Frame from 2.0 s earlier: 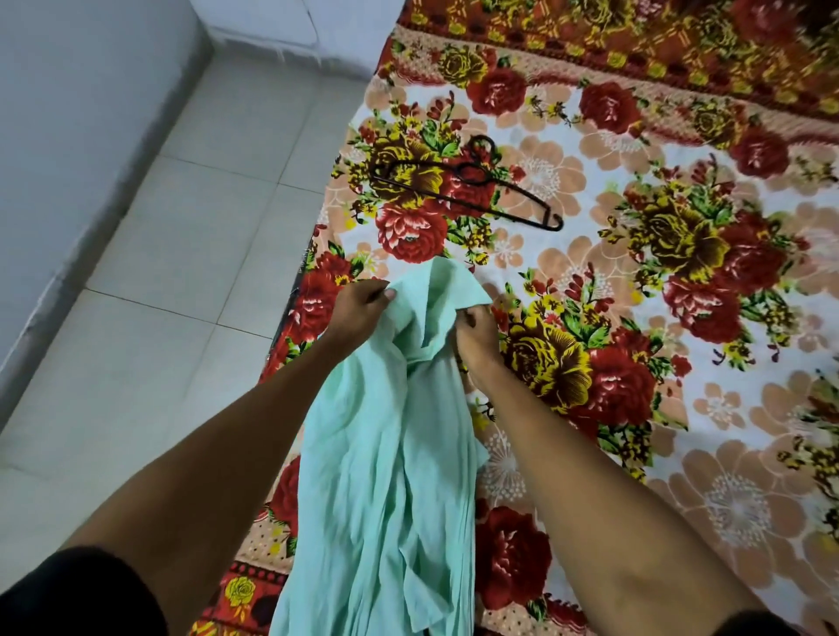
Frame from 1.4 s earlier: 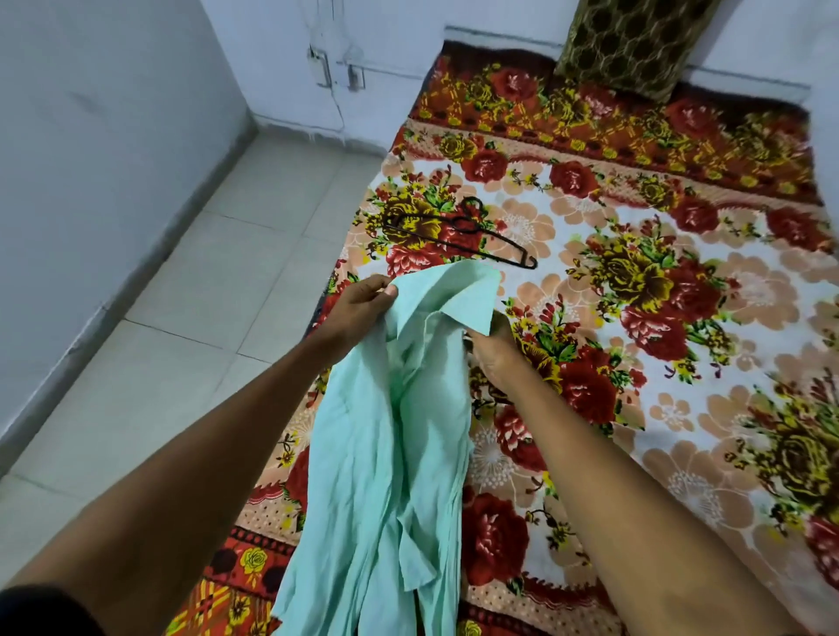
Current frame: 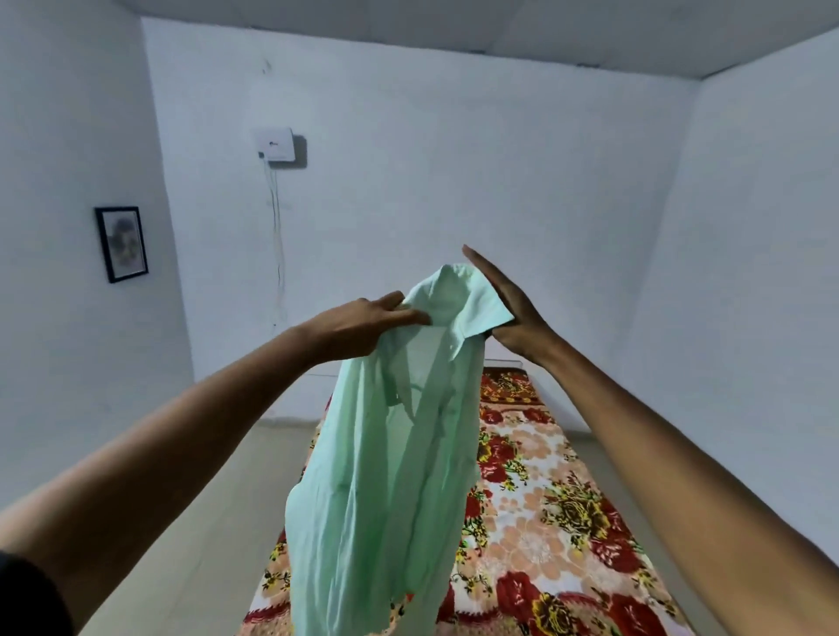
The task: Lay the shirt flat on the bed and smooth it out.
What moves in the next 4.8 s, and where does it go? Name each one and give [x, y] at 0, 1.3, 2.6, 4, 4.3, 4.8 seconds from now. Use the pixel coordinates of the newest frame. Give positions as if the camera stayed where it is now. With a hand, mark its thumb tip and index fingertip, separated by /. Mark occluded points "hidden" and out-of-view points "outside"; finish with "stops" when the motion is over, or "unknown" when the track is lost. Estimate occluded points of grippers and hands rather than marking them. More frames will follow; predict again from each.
mint green shirt: [391, 466] outside outside [402, 542] stops
left hand: [373, 322]/[429, 314] [438, 382]/[446, 406] [419, 430]/[409, 454] [383, 454]/[382, 461] [384, 466]/[381, 474] [387, 462]/[383, 466]
right hand: [482, 329]/[467, 258] [528, 423]/[551, 404] [462, 468]/[493, 440] [406, 461]/[416, 451] [408, 475]/[417, 467] [409, 471]/[417, 459]

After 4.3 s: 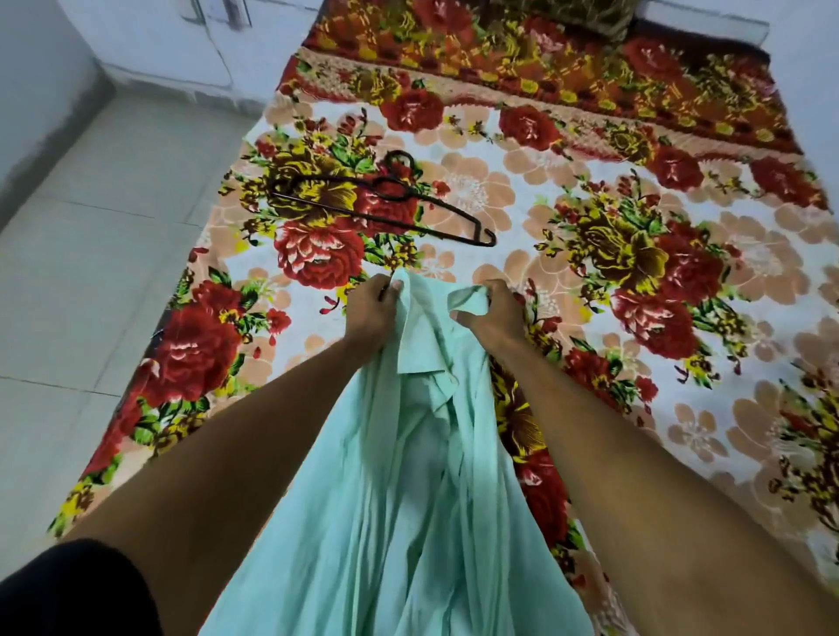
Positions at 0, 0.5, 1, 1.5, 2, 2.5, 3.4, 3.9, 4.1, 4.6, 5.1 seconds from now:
mint green shirt: [417, 485] [420, 496] [409, 544] [405, 568] [380, 600] outside outside outside outside outside outside
left hand: [395, 281]/[385, 302] [401, 278]/[390, 282] [370, 413]/[357, 422] [376, 431]/[335, 421] [327, 400]/[300, 414] [259, 504]/[244, 513] outside outside outside outside outside
right hand: [452, 312]/[478, 289] [458, 306]/[483, 278] [426, 387]/[429, 355] [417, 390]/[430, 357] [390, 413]/[432, 349] [337, 519]/[343, 490] outside/[233, 634] outside outside outside outside

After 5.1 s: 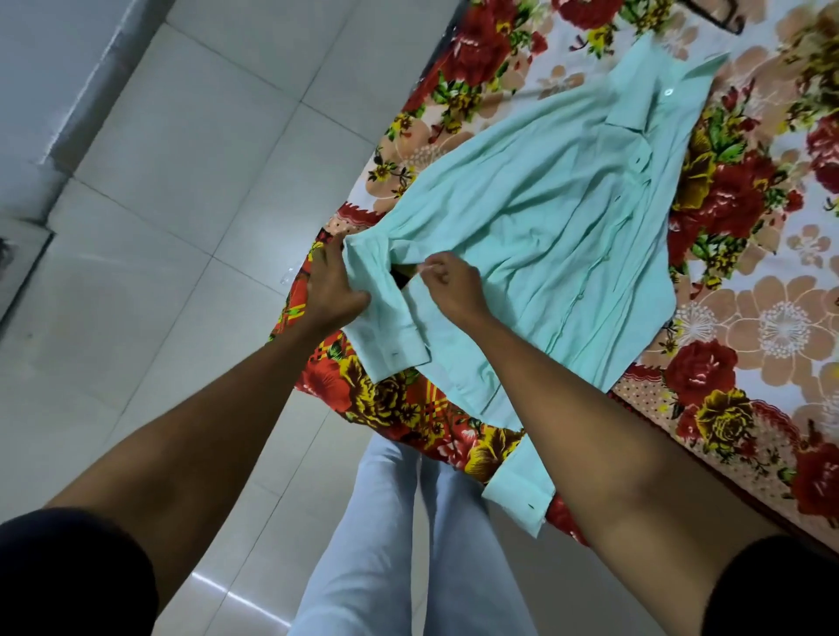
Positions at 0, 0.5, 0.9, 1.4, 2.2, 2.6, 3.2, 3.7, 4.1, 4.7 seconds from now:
mint green shirt: [551, 243] [536, 268] [545, 262] [556, 254] [585, 244] [587, 256] [597, 270] [600, 275] [606, 284] [607, 287]
left hand: [371, 296]/[345, 244] [590, 222]/[604, 184] [653, 203]/[658, 169] [646, 230]/[661, 210] [649, 313]/[677, 284] [667, 352]/[687, 331] [689, 368]/[686, 375] [695, 402]/[689, 400] [699, 397]/[705, 365] [660, 340]/[663, 324]
right hand: [423, 272]/[429, 271] [618, 208]/[625, 193] [655, 207]/[658, 203] [666, 234]/[671, 241] [674, 328]/[673, 316] [671, 358]/[671, 350] [646, 425]/[634, 412] [663, 467]/[654, 460] [662, 467]/[647, 452] [661, 398]/[674, 387]

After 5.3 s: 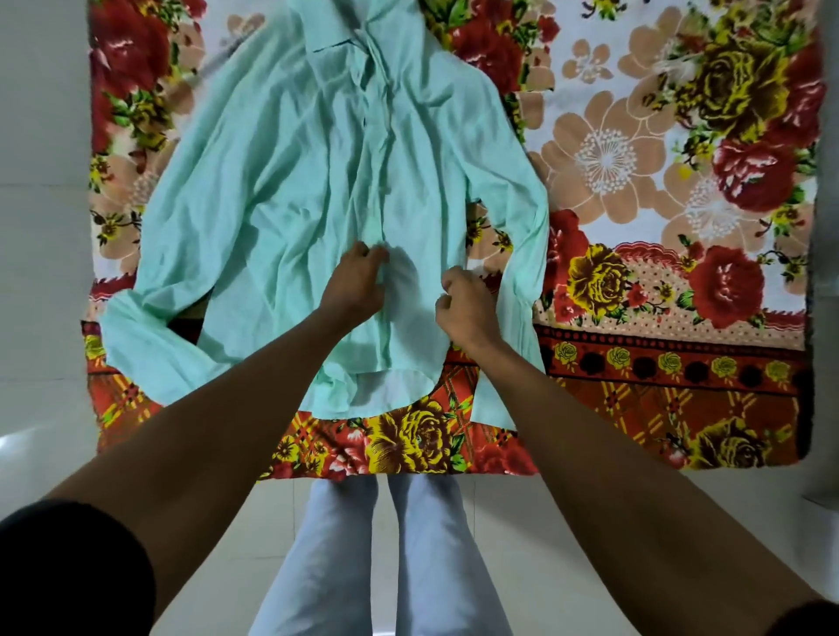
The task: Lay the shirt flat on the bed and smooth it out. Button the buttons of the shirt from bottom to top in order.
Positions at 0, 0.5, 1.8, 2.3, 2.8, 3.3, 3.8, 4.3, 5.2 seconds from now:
mint green shirt: [347, 216] [344, 217] [348, 213] [345, 206] [340, 205] [332, 198] [326, 210] [322, 221] [328, 245]
left hand: [377, 283]/[381, 257] [303, 256]/[312, 227] [302, 137]/[308, 91] [323, 146]/[323, 101] [321, 179]/[322, 136] [304, 209]/[304, 153] [292, 257]/[278, 208] [302, 295]/[306, 246] [308, 331]/[322, 285]
right hand: [450, 299]/[449, 293] [355, 288]/[357, 269] [346, 108]/[365, 89] [334, 139]/[351, 135] [327, 131]/[330, 141] [312, 214]/[327, 215] [308, 283]/[326, 278] [318, 340]/[332, 330] [326, 387]/[331, 353]

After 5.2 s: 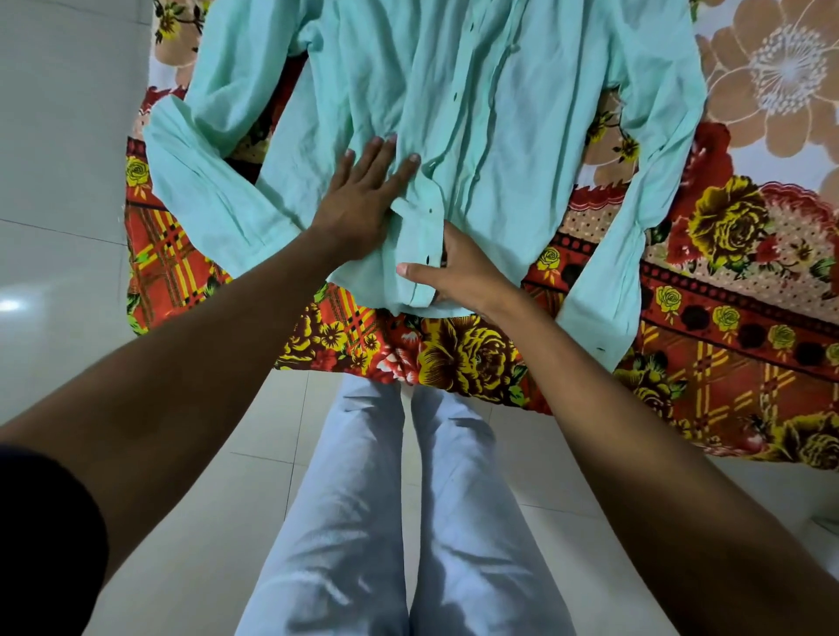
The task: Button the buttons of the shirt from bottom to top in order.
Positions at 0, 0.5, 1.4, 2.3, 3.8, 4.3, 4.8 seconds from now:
mint green shirt: [439, 92] [439, 112] [442, 119] stops
left hand: [381, 210]/[410, 154] [382, 187]/[412, 157] [463, 239]/[437, 227] [459, 212]/[451, 215] [468, 203]/[481, 194] [484, 189]/[484, 195] [460, 241]/[453, 225]
right hand: [400, 268]/[409, 234] [484, 218]/[491, 233] [470, 278]/[476, 261] [482, 212]/[474, 199] [469, 299]/[449, 286] [483, 295]/[493, 274] [502, 301]/[505, 299]

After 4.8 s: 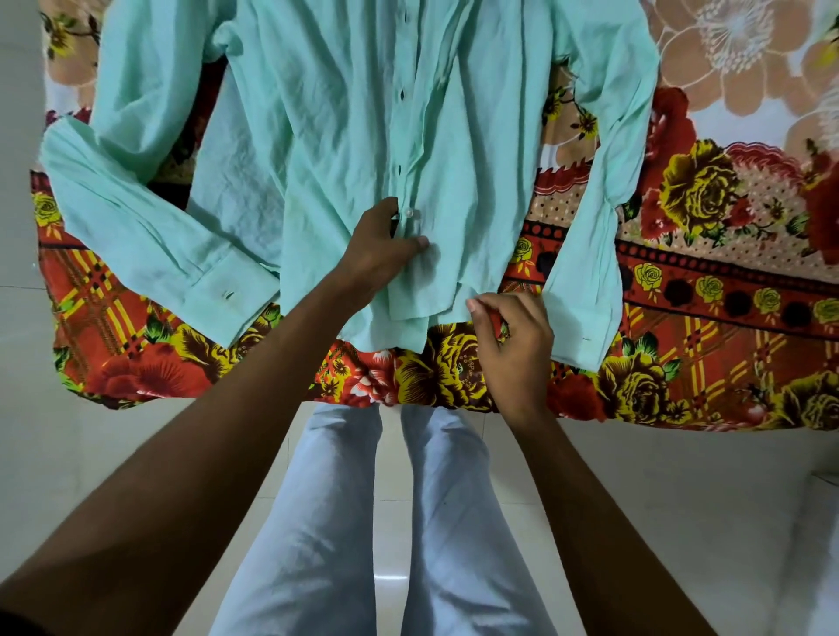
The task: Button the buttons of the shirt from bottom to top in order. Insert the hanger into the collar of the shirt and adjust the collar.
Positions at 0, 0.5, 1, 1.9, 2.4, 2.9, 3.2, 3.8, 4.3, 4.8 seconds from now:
mint green shirt: [387, 118] [385, 120] [422, 121] [422, 121] [422, 121] [422, 121] [422, 121] [422, 121] [413, 139] [401, 115]
left hand: [422, 244]/[413, 227] [421, 239]/[422, 229] [445, 241]/[405, 209] outside outside outside outside outside outside outside
right hand: [476, 302]/[479, 300] [515, 292]/[512, 278] [543, 314]/[547, 285] outside outside outside outside outside outside outside

